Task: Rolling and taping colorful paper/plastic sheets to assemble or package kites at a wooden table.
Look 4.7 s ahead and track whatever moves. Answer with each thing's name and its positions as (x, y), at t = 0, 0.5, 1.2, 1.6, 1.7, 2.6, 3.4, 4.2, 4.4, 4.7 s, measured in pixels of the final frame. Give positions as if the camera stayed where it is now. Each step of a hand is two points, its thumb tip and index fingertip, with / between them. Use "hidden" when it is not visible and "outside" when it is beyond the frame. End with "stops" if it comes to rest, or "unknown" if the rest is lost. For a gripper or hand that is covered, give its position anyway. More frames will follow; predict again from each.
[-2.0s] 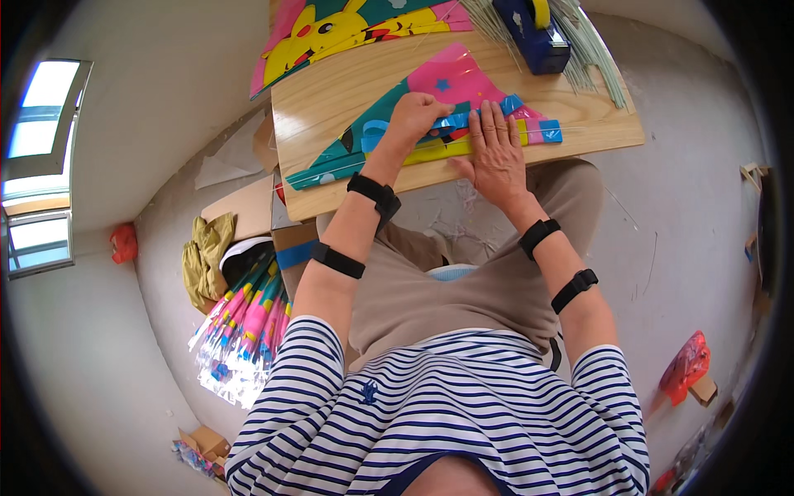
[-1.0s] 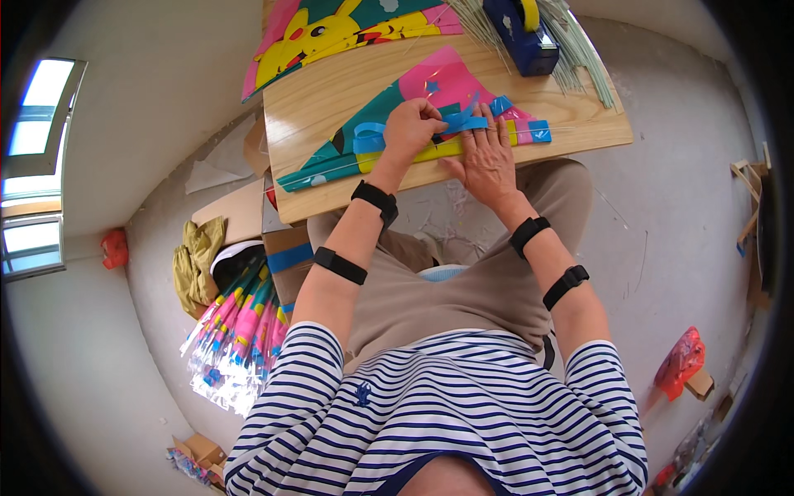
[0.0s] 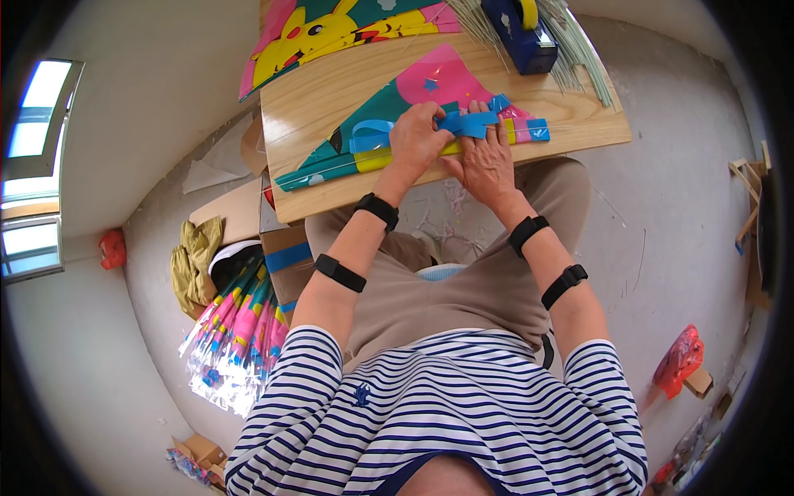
left hand: (448, 135)/(441, 120) (450, 132)/(442, 119) (450, 122)/(447, 113) (452, 128)/(447, 116) (452, 129)/(449, 116) (439, 114)/(434, 104) (452, 120)/(449, 112) (445, 113)/(445, 109) stops

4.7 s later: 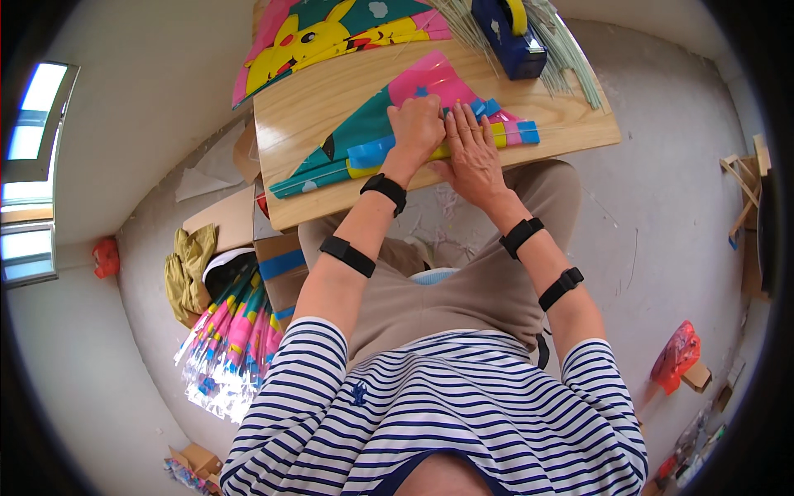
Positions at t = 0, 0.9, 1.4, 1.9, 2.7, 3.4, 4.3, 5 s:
left hand: (436, 118)/(435, 116) (356, 161)/(356, 150) (354, 165)/(351, 158) (353, 163)/(351, 153) (352, 149)/(347, 152) (353, 149)/(346, 150) (358, 159)/(362, 155) (370, 174)/(363, 162)

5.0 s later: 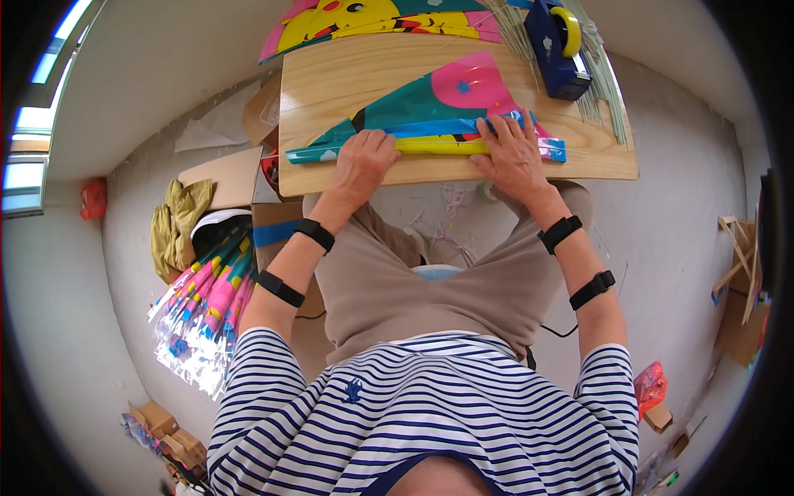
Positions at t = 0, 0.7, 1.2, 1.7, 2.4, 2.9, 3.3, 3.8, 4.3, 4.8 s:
left hand: (395, 156)/(391, 142) (388, 123)/(384, 119) (395, 119)/(383, 117) (422, 144)/(423, 117) (436, 158)/(435, 114) (394, 133)/(395, 116) (386, 134)/(385, 131) (390, 124)/(386, 114) (455, 165)/(455, 118) (456, 169)/(459, 119)
right hand: (476, 159)/(483, 122) (491, 117)/(493, 110) (483, 114)/(489, 106) (481, 113)/(489, 105) (478, 130)/(482, 106) (473, 130)/(476, 112) (480, 130)/(487, 127) (478, 119)/(490, 114) stops

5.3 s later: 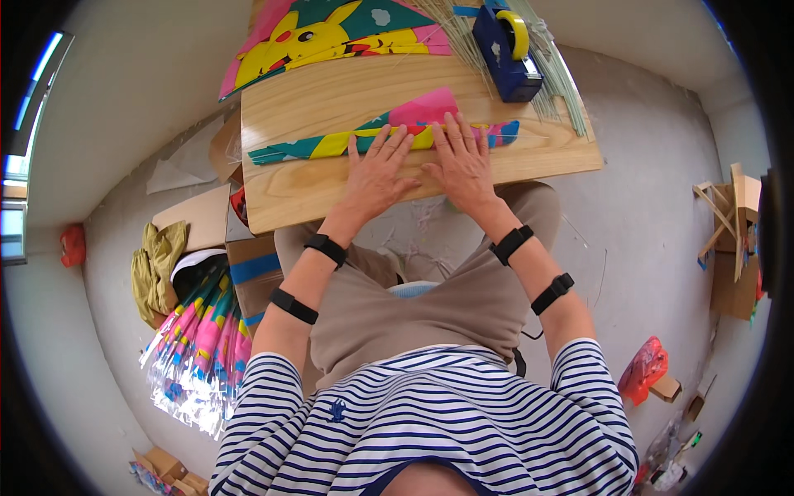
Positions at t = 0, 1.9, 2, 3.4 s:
folded pink, teal and yellow kite with blue tail: (392, 135) (379, 134) (380, 134) (363, 164)
left hand: (414, 184)/(410, 136) (372, 177)/(368, 134) (364, 177)/(358, 134) (391, 193)/(390, 169)
right hand: (428, 165)/(436, 124) (413, 167)/(419, 120) (414, 167)/(420, 120) (417, 155)/(413, 150)

